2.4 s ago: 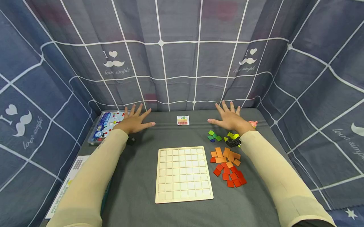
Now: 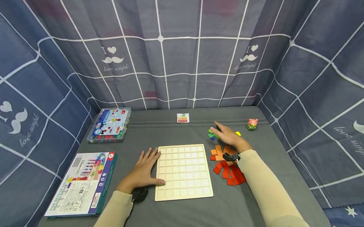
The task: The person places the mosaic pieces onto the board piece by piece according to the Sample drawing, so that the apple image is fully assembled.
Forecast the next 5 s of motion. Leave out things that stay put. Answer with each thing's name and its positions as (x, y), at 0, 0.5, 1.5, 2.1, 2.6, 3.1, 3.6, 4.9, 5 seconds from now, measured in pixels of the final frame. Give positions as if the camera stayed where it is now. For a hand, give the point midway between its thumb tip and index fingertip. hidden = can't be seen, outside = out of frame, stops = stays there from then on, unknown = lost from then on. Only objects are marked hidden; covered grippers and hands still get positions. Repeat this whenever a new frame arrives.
right hand: (212, 125) (213, 126) (213, 126) (213, 132) (213, 133) (213, 133) (213, 134) (211, 134) (210, 134)

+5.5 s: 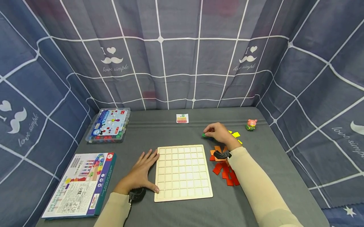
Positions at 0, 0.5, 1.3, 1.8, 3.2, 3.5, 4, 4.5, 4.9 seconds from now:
dark green quarter-circle tile: (204, 135) (202, 135) (199, 137) (198, 137) (188, 141) (182, 146) (181, 150) stops
right hand: (204, 135) (201, 134) (198, 135) (197, 136) (187, 141) (181, 145) (179, 149) stops

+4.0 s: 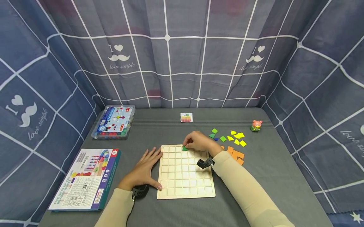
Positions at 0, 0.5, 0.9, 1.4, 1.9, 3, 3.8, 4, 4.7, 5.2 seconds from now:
light green square tile: (214, 131) (214, 131) (214, 131) hidden hidden (215, 132) (214, 132) (209, 133) (191, 148) (190, 149)
right hand: (183, 148) (183, 149) (182, 148) (198, 133) (211, 130) (213, 133) (211, 132) (207, 134) (190, 150) (188, 152)

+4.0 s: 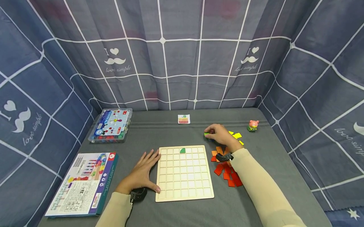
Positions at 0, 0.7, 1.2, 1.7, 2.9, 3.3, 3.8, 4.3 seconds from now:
light green square tile: (206, 134) (189, 149) stops
right hand: (204, 135) (187, 151) (185, 153) (193, 145) (208, 136) stops

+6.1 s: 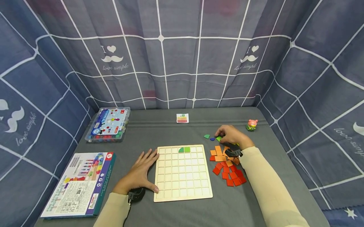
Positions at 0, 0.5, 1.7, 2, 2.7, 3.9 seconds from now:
light green square tile: (219, 139) hidden (219, 139) (219, 139) (198, 145) (181, 156)
right hand: (217, 140) (207, 138) (216, 141) (217, 140) (195, 146) (178, 157)

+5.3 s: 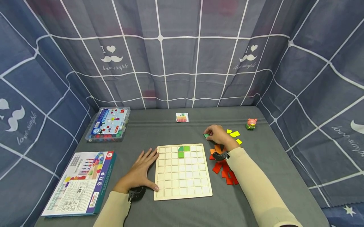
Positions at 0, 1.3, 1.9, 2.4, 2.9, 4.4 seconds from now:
dark green quarter-circle tile: (206, 136) (206, 136) (206, 135) (197, 142) (188, 152) (187, 154)
right hand: (204, 138) (206, 137) (205, 135) (195, 142) (188, 152) (197, 143)

